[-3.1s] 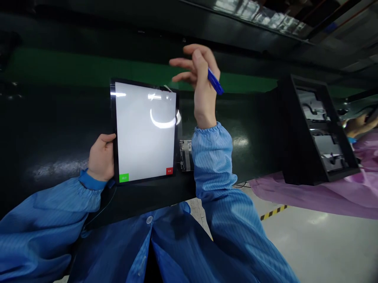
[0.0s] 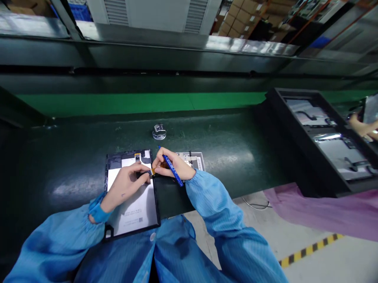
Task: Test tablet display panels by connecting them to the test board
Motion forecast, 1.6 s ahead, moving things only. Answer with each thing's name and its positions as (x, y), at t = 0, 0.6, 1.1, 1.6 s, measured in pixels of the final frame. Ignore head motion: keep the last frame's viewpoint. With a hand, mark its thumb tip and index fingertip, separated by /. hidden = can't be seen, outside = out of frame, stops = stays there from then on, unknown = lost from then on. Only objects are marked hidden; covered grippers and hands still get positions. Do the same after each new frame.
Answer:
tablet display panel: (131, 195) (132, 193) (132, 196) (65, 84)
blue pen: (171, 167) (172, 167) (161, 144) (178, 140)
left hand: (151, 173)/(153, 177) (145, 173)/(145, 181) (111, 230)/(139, 207) (47, 79)/(46, 75)
right hand: (153, 175)/(163, 161) (153, 167)/(163, 160) (158, 141)/(149, 125) (170, 135)/(169, 115)

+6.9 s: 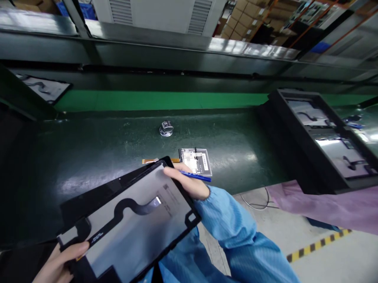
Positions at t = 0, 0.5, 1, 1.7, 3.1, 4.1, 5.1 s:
tablet display panel: (133, 224) hidden hidden (137, 158) (138, 156) (136, 157) (136, 151)
tablet display panel: (94, 201) hidden hidden (117, 136) stops
blue pen: (195, 176) (182, 161) (196, 157) (194, 157) (159, 184) (168, 149) (168, 154)
orange flex cable: (161, 160) (162, 157) (175, 143) (179, 146) (154, 161) (151, 150) (151, 151)
right hand: (164, 167)/(161, 175) (168, 161)/(165, 155) (178, 148)/(175, 139) (178, 149)/(180, 152) (136, 177)/(145, 183) (149, 149)/(160, 146) (148, 153)/(159, 151)

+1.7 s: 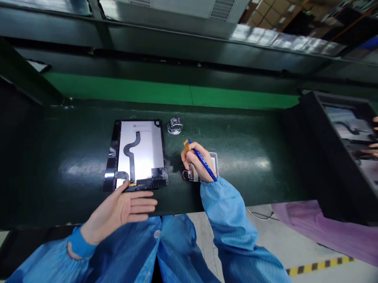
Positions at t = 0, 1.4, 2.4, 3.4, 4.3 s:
blue pen: (203, 162) (160, 187) (175, 150) (174, 156) (173, 158)
orange flex cable: (187, 148) (158, 161) (155, 149) (155, 150) (155, 153)
left hand: (136, 183)/(154, 197) (140, 147)/(136, 144) (138, 132)/(143, 136) (147, 148)/(145, 151) (150, 151)/(150, 155)
right hand: (186, 151)/(187, 154) (137, 174)/(146, 183) (154, 147)/(166, 145) (152, 152)/(164, 151) (151, 155)/(162, 153)

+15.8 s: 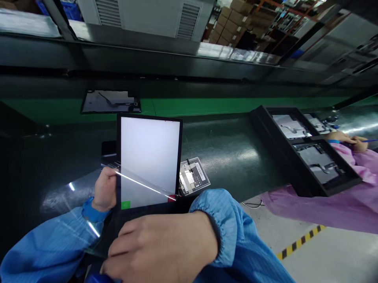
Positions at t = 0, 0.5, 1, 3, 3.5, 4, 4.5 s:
tablet display panel: hidden (150, 165) (152, 171) (136, 162) (126, 212) (126, 195) (128, 192)
blue pen: (100, 278) (208, 260) (198, 205) (189, 187) (182, 157) (188, 170) (170, 189)
orange flex cable: hidden hidden hidden hidden (175, 179) (171, 169) (152, 182)
clear protective film: (109, 208) (121, 200) hidden hidden hidden hidden hidden
right hand: outside (156, 272)/(141, 246) (172, 180)/(165, 178) (168, 174)/(167, 164) (165, 158)/(172, 138) (165, 171)/(174, 161) (153, 183)/(161, 180)

